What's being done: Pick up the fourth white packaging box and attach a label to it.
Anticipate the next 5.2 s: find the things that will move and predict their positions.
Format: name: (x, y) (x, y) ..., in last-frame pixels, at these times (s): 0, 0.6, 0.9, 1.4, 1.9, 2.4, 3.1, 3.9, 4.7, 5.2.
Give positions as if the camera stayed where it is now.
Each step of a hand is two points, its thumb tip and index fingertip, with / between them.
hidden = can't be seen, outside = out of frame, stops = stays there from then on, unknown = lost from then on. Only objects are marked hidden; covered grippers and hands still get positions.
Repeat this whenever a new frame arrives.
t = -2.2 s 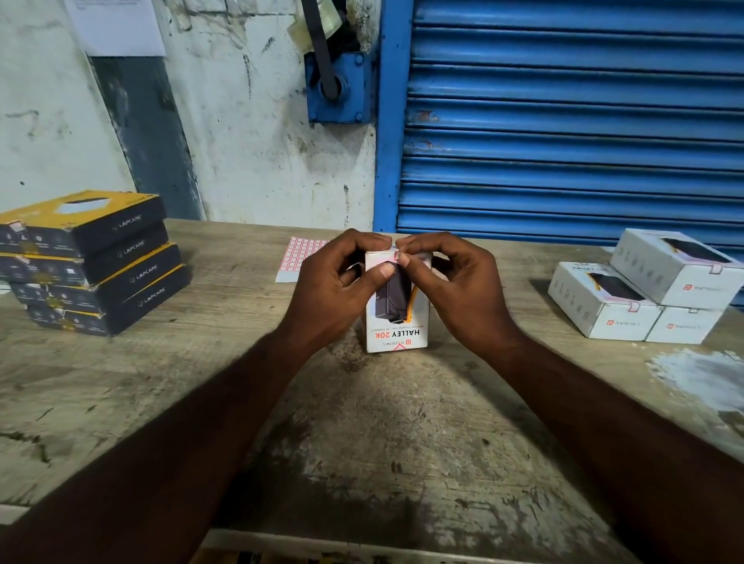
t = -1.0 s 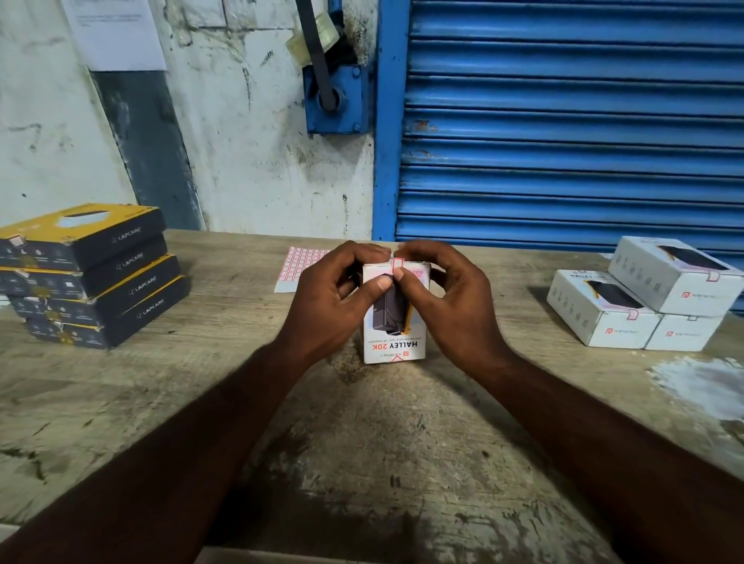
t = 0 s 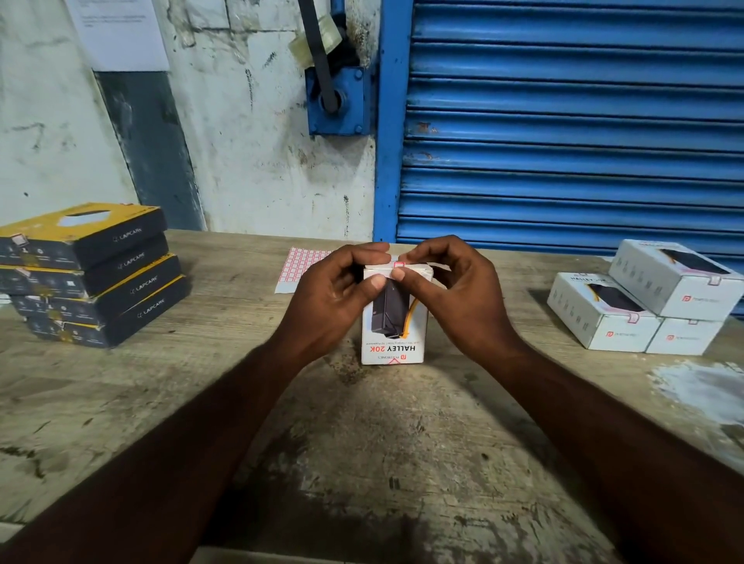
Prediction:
white Halley 20K box: (394, 314) (395, 312) (392, 312) (392, 313) (392, 314) (391, 312) (401, 288) (388, 284) (402, 275) (397, 280)
small red-bordered label: (399, 265) (398, 267) (395, 269) (395, 272) (394, 271) (395, 274) (397, 274) (388, 277) (397, 294) (399, 293)
left hand: (379, 278)/(384, 262) (389, 270)/(384, 259) (388, 274)/(381, 260) (374, 278)/(380, 264) (373, 282)/(381, 265) (370, 278)/(381, 265) (380, 272)/(378, 241) (375, 271)/(364, 241) (386, 289)/(375, 244) (389, 286)/(379, 243)
right hand: (398, 272)/(412, 256) (405, 283)/(405, 264) (408, 277)/(406, 267) (401, 280)/(406, 270) (398, 278)/(408, 269) (398, 282)/(405, 266) (400, 284)/(420, 231) (392, 280)/(409, 238) (407, 303)/(423, 259) (402, 277)/(421, 258)

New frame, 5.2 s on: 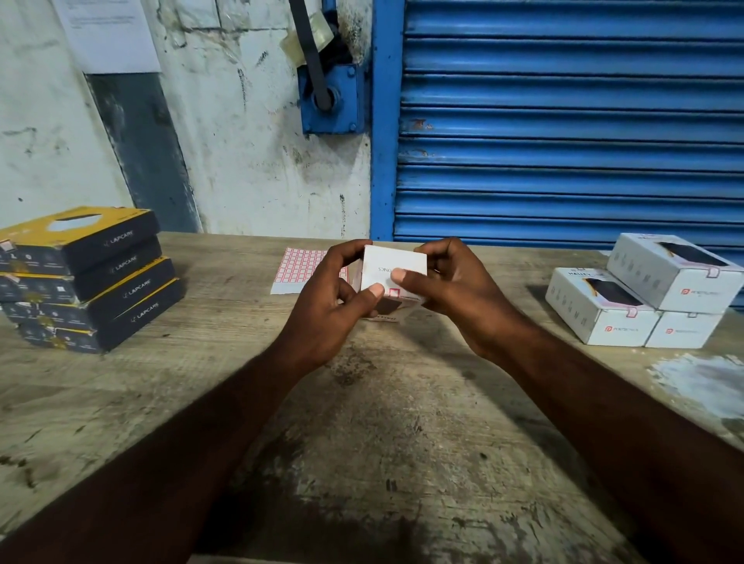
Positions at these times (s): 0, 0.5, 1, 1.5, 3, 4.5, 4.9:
white Halley 20K box: (392, 279) (390, 281) (381, 276) (387, 277) (383, 277) (382, 283) (390, 260)
small red-bordered label: (394, 292) (393, 291) hidden hidden hidden (400, 257) (434, 237)
left hand: (383, 286)/(372, 242) (378, 281)/(369, 243) (375, 284)/(361, 241) (365, 274)/(364, 248) (379, 281)/(361, 241) (369, 274)/(358, 237) (357, 269)/(354, 245)
right hand: (397, 276)/(416, 256) (415, 259)/(415, 256) (398, 279)/(404, 256) (392, 281)/(408, 253) (401, 283)/(403, 251) (403, 275)/(409, 251) (428, 254)/(426, 257)

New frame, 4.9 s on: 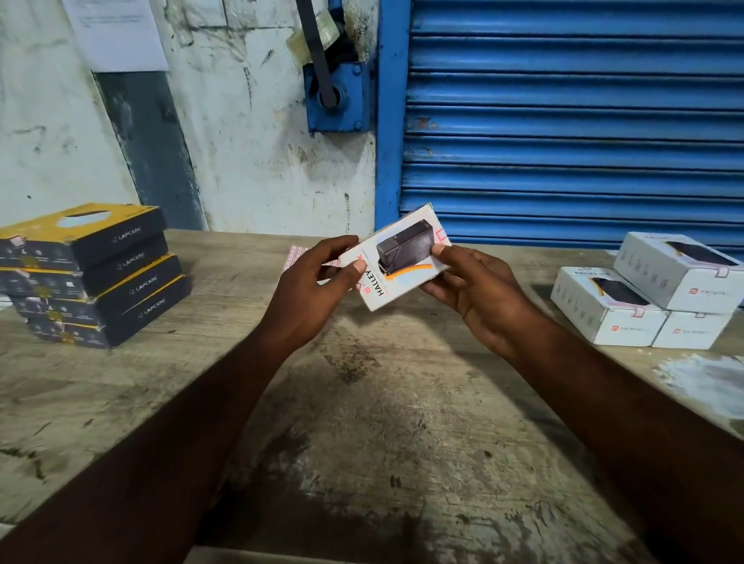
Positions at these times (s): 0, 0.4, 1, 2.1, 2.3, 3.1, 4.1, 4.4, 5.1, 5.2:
white Halley 20K box: (395, 257) (385, 267) (378, 279) (389, 292) (388, 287) (387, 281) (386, 285) stops
small red-bordered label: (439, 235) (434, 266) hidden hidden (407, 334) (389, 327) (388, 332) stops
small red-bordered label: hidden hidden (340, 266) (380, 271) (382, 273) (391, 269) (396, 276) stops
left hand: (363, 266)/(359, 242) (354, 258)/(337, 224) (363, 261)/(348, 222) (390, 278)/(383, 231) (391, 283)/(366, 221) (388, 285)/(372, 229) (393, 293)/(376, 230) stops
right hand: (433, 251)/(431, 254) (418, 277)/(422, 271) (394, 317)/(416, 259) (389, 304)/(408, 239) (392, 303)/(414, 237) (401, 279)/(414, 234) (402, 285)/(398, 266) (402, 284)/(404, 257) (403, 283)/(399, 260) (402, 282)/(399, 253)

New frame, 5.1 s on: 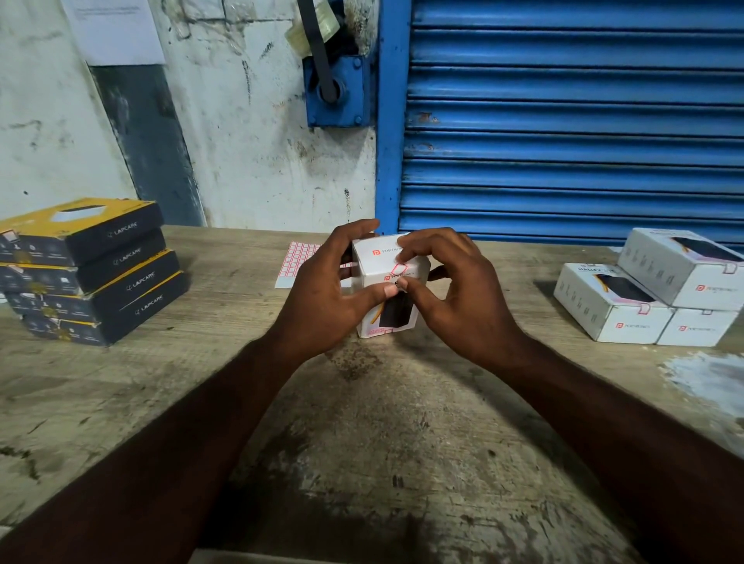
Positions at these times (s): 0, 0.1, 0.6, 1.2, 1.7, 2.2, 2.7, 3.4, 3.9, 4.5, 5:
right hand: (405, 279)/(402, 255) (404, 278)/(402, 249) (404, 278)/(400, 250) (405, 280)/(407, 245) (405, 265)/(403, 259) (415, 256)/(407, 258) (418, 260)/(405, 254) (421, 255)/(409, 257) (423, 258)/(410, 254) (409, 263)/(411, 257) (412, 263)/(410, 258)

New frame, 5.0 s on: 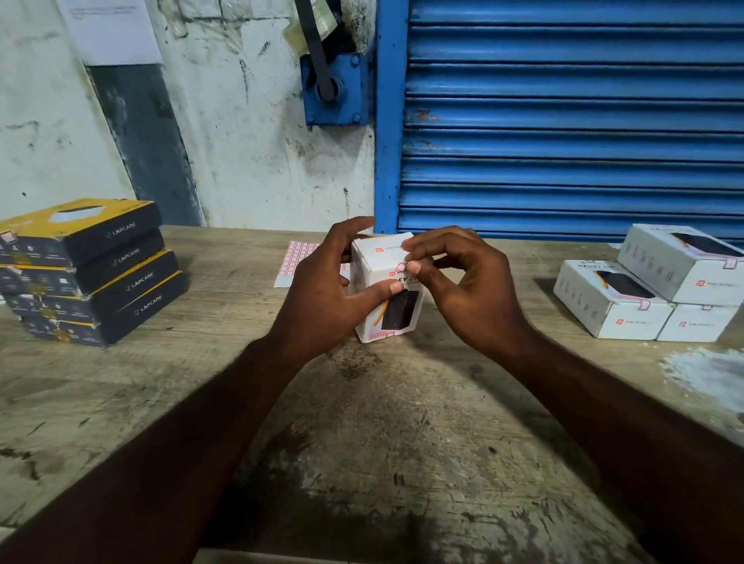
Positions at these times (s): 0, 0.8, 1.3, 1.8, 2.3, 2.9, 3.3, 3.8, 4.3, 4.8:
small red-bordered label: (391, 334) (390, 340) (390, 339) (388, 339) (387, 347) (389, 349) stops
left hand: (398, 284)/(369, 218) (391, 281)/(365, 219) (389, 278)/(364, 216) (387, 275)/(359, 214) (388, 271)/(364, 217) (389, 275)/(367, 219) (390, 277)/(368, 219) (391, 277)/(368, 219) (396, 279)/(370, 220) (391, 274)/(363, 213)
right hand: (412, 261)/(409, 256) (411, 257)/(408, 248) (410, 258)/(408, 250) (404, 258)/(396, 253) (399, 268)/(401, 254) (401, 269)/(400, 256) (401, 271)/(400, 256) (398, 269)/(399, 248) (401, 267)/(406, 224) (399, 265)/(399, 241)

